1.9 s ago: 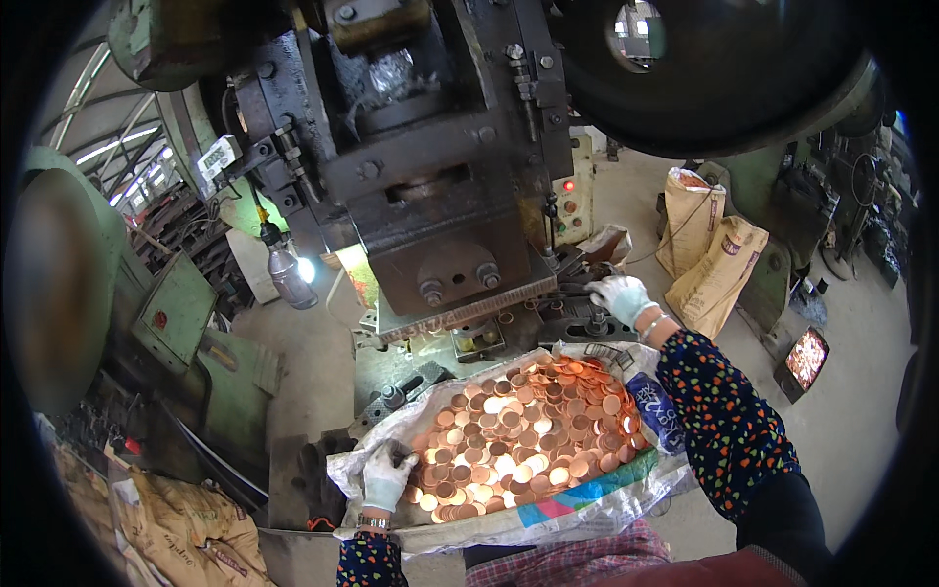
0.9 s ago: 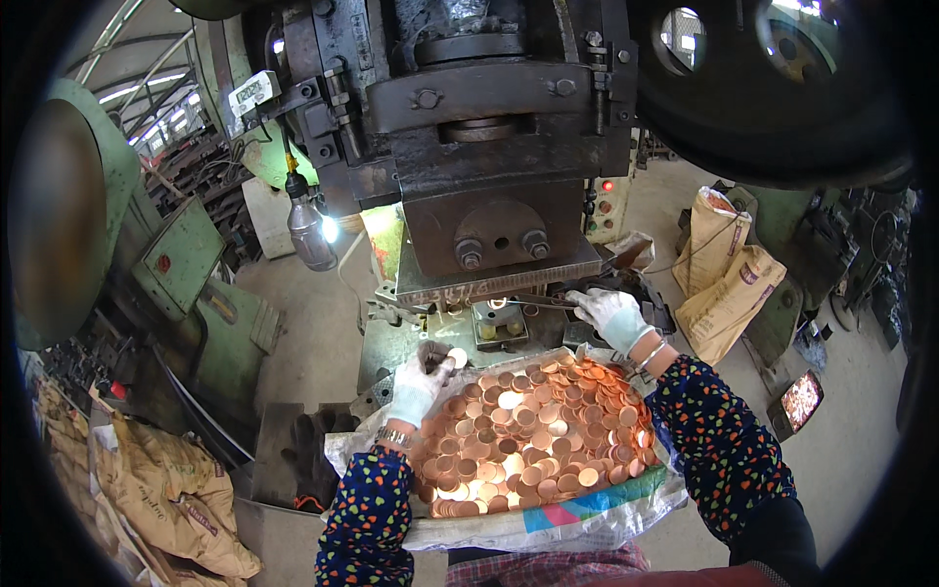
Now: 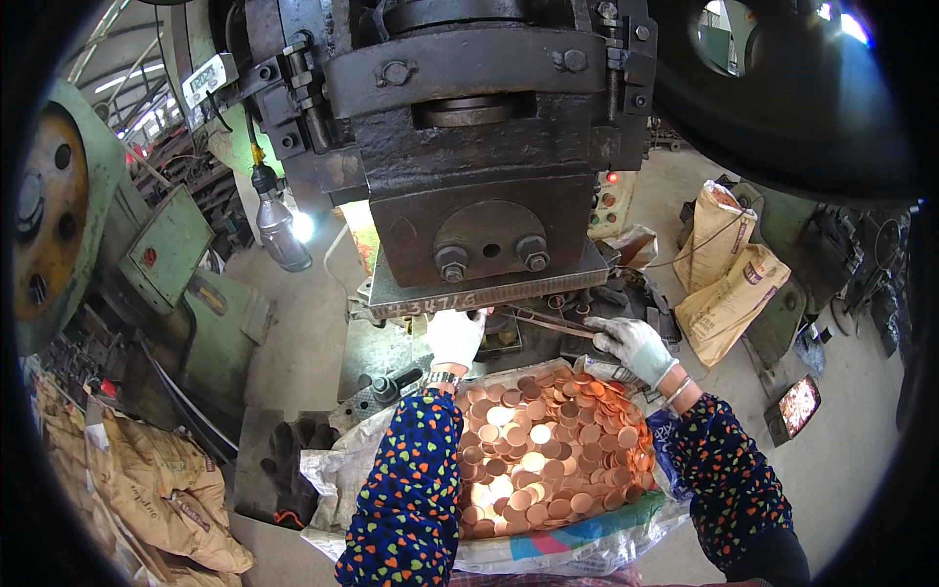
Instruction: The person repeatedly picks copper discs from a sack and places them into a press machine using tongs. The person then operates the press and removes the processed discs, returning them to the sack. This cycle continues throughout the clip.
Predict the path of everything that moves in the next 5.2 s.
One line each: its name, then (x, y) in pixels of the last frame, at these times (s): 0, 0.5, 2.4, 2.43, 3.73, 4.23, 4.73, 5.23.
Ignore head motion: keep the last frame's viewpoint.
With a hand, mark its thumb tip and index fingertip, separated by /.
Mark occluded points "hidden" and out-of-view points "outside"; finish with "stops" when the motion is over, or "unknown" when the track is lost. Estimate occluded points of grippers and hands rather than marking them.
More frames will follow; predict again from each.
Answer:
metal tongs: (558, 323) (547, 323) (588, 452) (592, 446) (560, 346) (548, 347) (535, 446) (527, 469)
left hand: (486, 309)/(467, 316) (474, 358)/(469, 348) (366, 487)/(350, 468) (364, 491)/(349, 474) (480, 334)/(454, 340) (457, 381)/(452, 371) (434, 481)/(429, 452) (439, 488)/(433, 457)
right hand: (595, 339)/(589, 321) (589, 337)/(584, 321) (584, 476)/(570, 449) (590, 469)/(577, 443) (598, 363)/(592, 346) (588, 364)/(585, 347) (562, 458)/(556, 437) (584, 491)/(572, 467)

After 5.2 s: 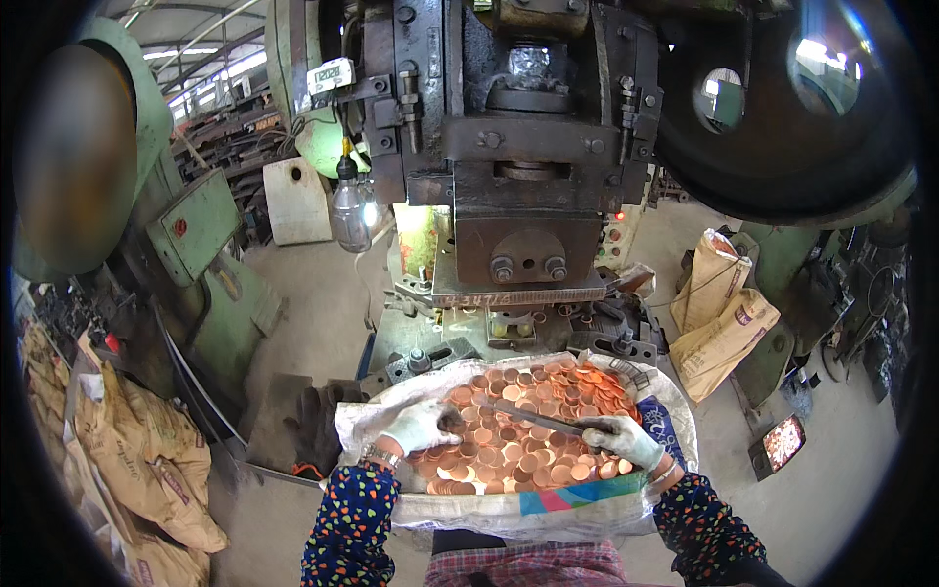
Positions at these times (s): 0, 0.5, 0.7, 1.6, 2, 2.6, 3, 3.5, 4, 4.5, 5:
metal tongs: (540, 420) (557, 395) (562, 379) (572, 304) (565, 317) (549, 325) (558, 354) (521, 422) (522, 413) (579, 340) (573, 296)
copper disc: hidden hidden (460, 422) (493, 313) (510, 307) (511, 303) (511, 303) (511, 303) (511, 303) (511, 303) hidden
copper disc: hidden hidden hidden hidden hidden hidden hidden hidden hidden (458, 391) (488, 324)
left hand: (457, 443)/(453, 419) (464, 434)/(455, 410) (462, 431)/(450, 409) (488, 316)/(478, 315) (506, 312)/(487, 316) (480, 396)/(477, 379) (462, 426)/(454, 400) (464, 418)/(458, 401) (460, 401)/(457, 392) (457, 393)/(454, 383) (480, 330)/(473, 323)
right hand: (587, 438)/(577, 422) (596, 433)/(589, 412) (600, 406)/(593, 390) (594, 313)/(592, 300) (594, 328)/(592, 318) (582, 345)/(581, 326) (573, 369)/(568, 354) (558, 437)/(553, 426) (569, 433)/(560, 418) (612, 360)/(608, 348) (586, 305)/(586, 296)

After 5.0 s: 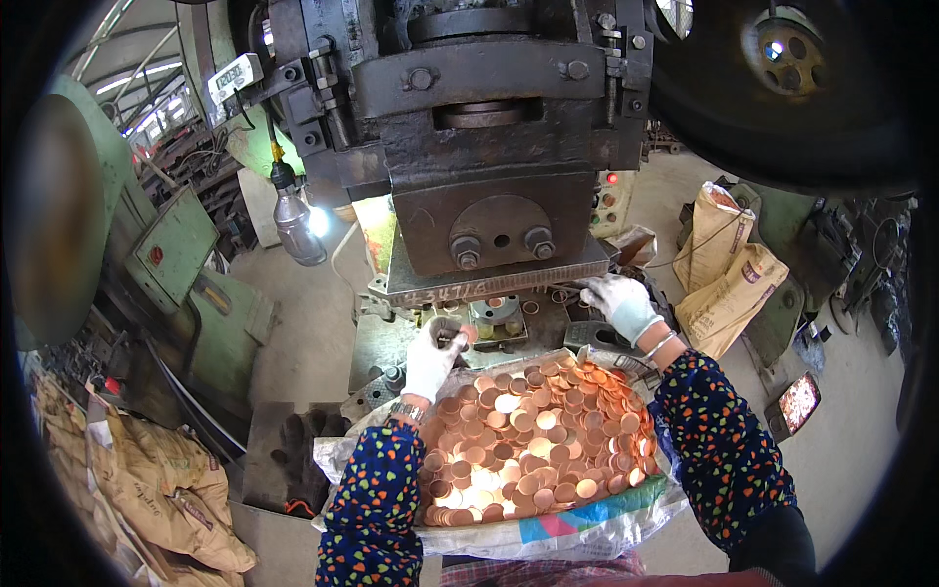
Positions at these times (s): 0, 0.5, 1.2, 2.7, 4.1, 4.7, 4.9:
metal tongs: (566, 286) (558, 311) (542, 394) (569, 318) (556, 345) (556, 379) (556, 393)
copper disc: (468, 333) (494, 304) (494, 301) (494, 301) hidden hidden hidden
copper disc: hidden hidden hidden (442, 391) hidden (494, 302) (494, 302)
left hand: (462, 337)/(454, 328) (489, 310)/(470, 314) (440, 411)/(440, 394) (435, 394)/(432, 383) (473, 361)/(468, 347) (445, 414)/(437, 388) (444, 410)/(437, 385)
right hand: (582, 297)/(582, 285) (596, 323)/(591, 310) (593, 405)/(586, 388) (610, 334)/(607, 319) (589, 356)/(581, 339) (568, 441)/(560, 423) (571, 457)/(566, 444)

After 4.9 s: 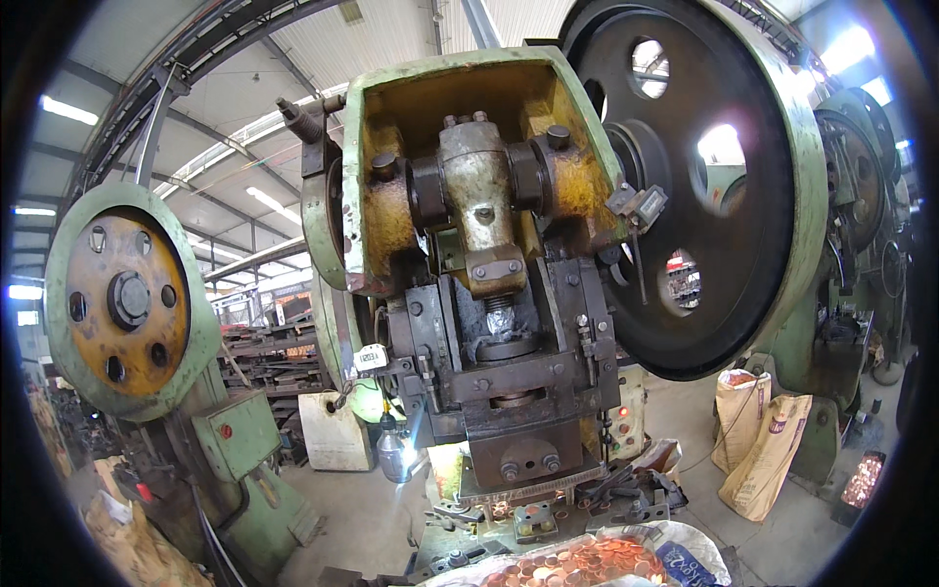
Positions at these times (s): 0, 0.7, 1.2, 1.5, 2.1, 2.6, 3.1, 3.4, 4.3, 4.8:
metal tongs: (580, 559) (581, 584) (583, 502) (585, 492) (577, 508) (570, 552) (576, 584) (576, 582) (574, 501) (583, 504)
copper disc: hidden hidden (498, 561) (510, 525) (534, 513) (532, 508) (532, 508) (532, 508) (532, 508) hidden
copper disc: hidden hidden hidden hidden hidden hidden hidden hidden (509, 557) (527, 512)
left hand: (492, 583)/(487, 570) outside/(485, 582) (492, 564)/(491, 560) (504, 526)/(502, 524) (528, 516)/(516, 519) (503, 573)/(502, 568) outside outside (507, 562)/(499, 558) (525, 514)/(509, 524)
right hand: outside (601, 586)/(591, 576) (611, 505)/(609, 497) (598, 496)/(596, 488) (605, 509)/(601, 503) (603, 551)/(596, 542) (617, 581)/(613, 576) (616, 581)/(615, 575) (600, 501)/(597, 494) (609, 505)/(607, 498)

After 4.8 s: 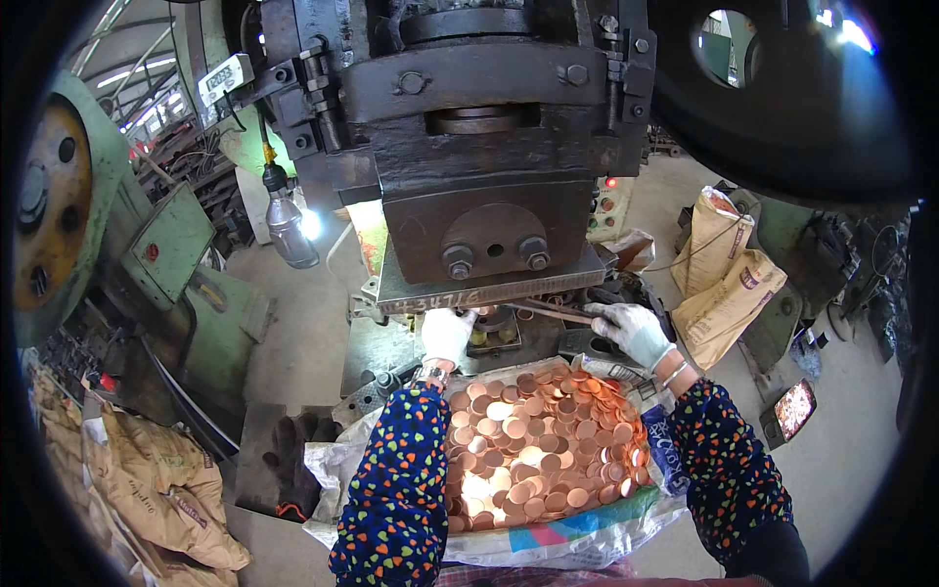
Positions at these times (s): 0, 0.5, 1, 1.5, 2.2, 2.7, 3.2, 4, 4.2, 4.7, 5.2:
metal tongs: (558, 311) (548, 315) (534, 315) (534, 345) (527, 437) (534, 440) (557, 364) (560, 312) (553, 321) (540, 321) (521, 436)
copper disc: hidden hidden hidden hidden hidden hidden (450, 457) (483, 311) stops
left hand: (478, 308)/(456, 320) (487, 307)/(470, 308) (449, 428)/(449, 412) (439, 455)/(437, 430) (443, 452)/(433, 434) (438, 470)/(440, 443) (447, 459)/(444, 445) (475, 311)/(458, 315) (485, 311)/(469, 313) (479, 332)/(477, 322) (429, 447)/(435, 420)
right hand: (594, 324)/(590, 309) (587, 330)/(584, 316) (576, 329)/(572, 316) (571, 363)/(569, 347) (583, 462)/(568, 438) (588, 469)/(575, 447) (612, 387)/(602, 371) (596, 327)/(592, 312) (592, 333)/(588, 319) (581, 336)/(577, 321) (575, 446)/(564, 432)

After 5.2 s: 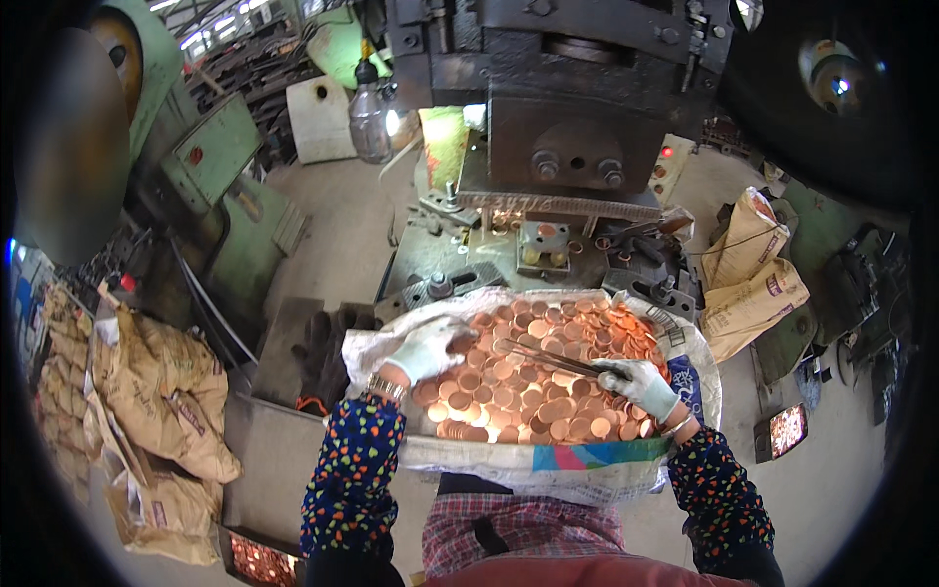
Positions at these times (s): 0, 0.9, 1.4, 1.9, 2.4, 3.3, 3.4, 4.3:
metal tongs: (555, 360) (564, 359) (593, 328) (593, 241) (594, 245) (591, 254) (583, 268) (558, 357)
copper disc: hidden hidden (468, 346) (508, 292) (532, 236) (546, 231) stops
left hand: (461, 360)/(472, 334) (468, 363)/(462, 350) (464, 346)/(468, 334) (499, 299)/(498, 290) (524, 234)/(507, 229) (538, 242)/(531, 238) (528, 255)/(525, 248) (477, 369)/(476, 342)
right hand: (604, 379)/(594, 364) (605, 380)/(601, 366) (630, 353)/(626, 338) (627, 258)/(626, 245) (630, 265)/(621, 244) (628, 275)/(625, 262) (624, 288)/(620, 271) (602, 377)/(595, 361)

